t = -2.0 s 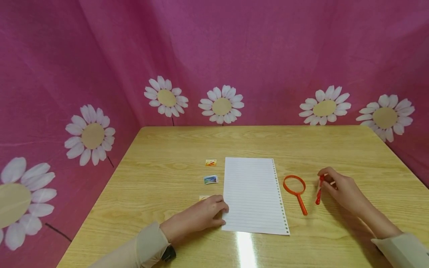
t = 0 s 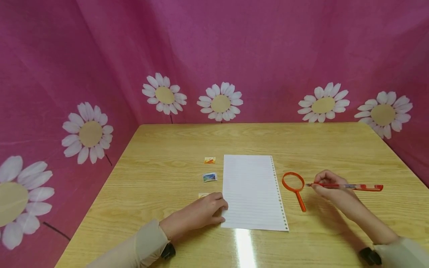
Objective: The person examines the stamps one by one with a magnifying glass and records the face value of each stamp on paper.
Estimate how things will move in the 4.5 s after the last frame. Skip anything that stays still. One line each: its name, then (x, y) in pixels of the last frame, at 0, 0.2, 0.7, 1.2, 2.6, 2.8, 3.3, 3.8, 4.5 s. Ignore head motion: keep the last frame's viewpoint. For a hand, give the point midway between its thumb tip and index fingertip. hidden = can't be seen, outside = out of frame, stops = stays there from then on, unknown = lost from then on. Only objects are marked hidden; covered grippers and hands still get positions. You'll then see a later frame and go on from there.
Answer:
red pen: (345, 187) (337, 189) (316, 190) (294, 186) (260, 181) (260, 180) stops
right hand: (311, 182) (304, 184) (286, 187) (269, 184) (242, 181) (242, 180) (241, 180) stops

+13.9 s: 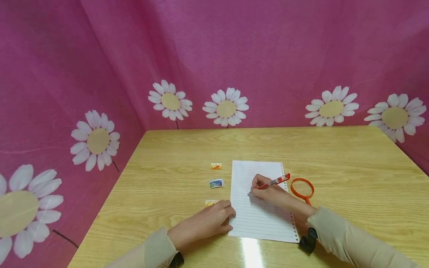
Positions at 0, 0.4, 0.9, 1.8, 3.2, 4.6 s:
red pen: (269, 185) (270, 185) (272, 185) (273, 185) (287, 185) (326, 184)
right hand: (253, 189) (254, 188) (254, 188) (255, 189) (267, 185) (299, 178)

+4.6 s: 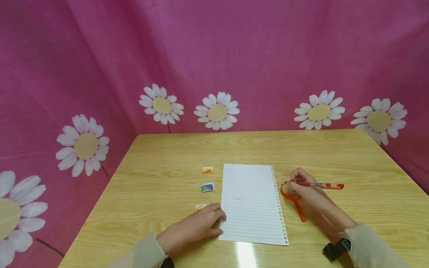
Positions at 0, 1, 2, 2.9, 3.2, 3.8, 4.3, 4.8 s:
red pen: (314, 185) (340, 188) (348, 190) (340, 200) (338, 203) (334, 209) stops
left hand: (226, 223) (226, 223) (226, 223) (226, 224) (226, 224) (226, 224) (226, 224) (218, 202)
right hand: (288, 180) (313, 179) (320, 180) (324, 185) (324, 186) (320, 187) (322, 186) (316, 186)

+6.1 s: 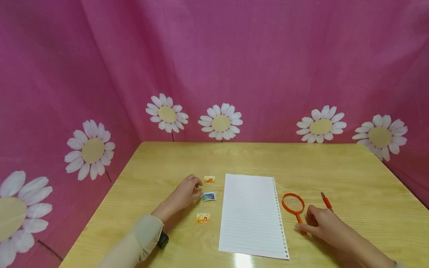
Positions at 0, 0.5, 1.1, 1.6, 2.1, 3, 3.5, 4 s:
orange magnifying glass: (296, 212) (296, 212) (292, 209) (294, 207) (289, 199) (269, 197) (252, 195) (240, 194)
right hand: (300, 221) (297, 225) (300, 220) (301, 214) (298, 208) (280, 203) (264, 200) (253, 196)

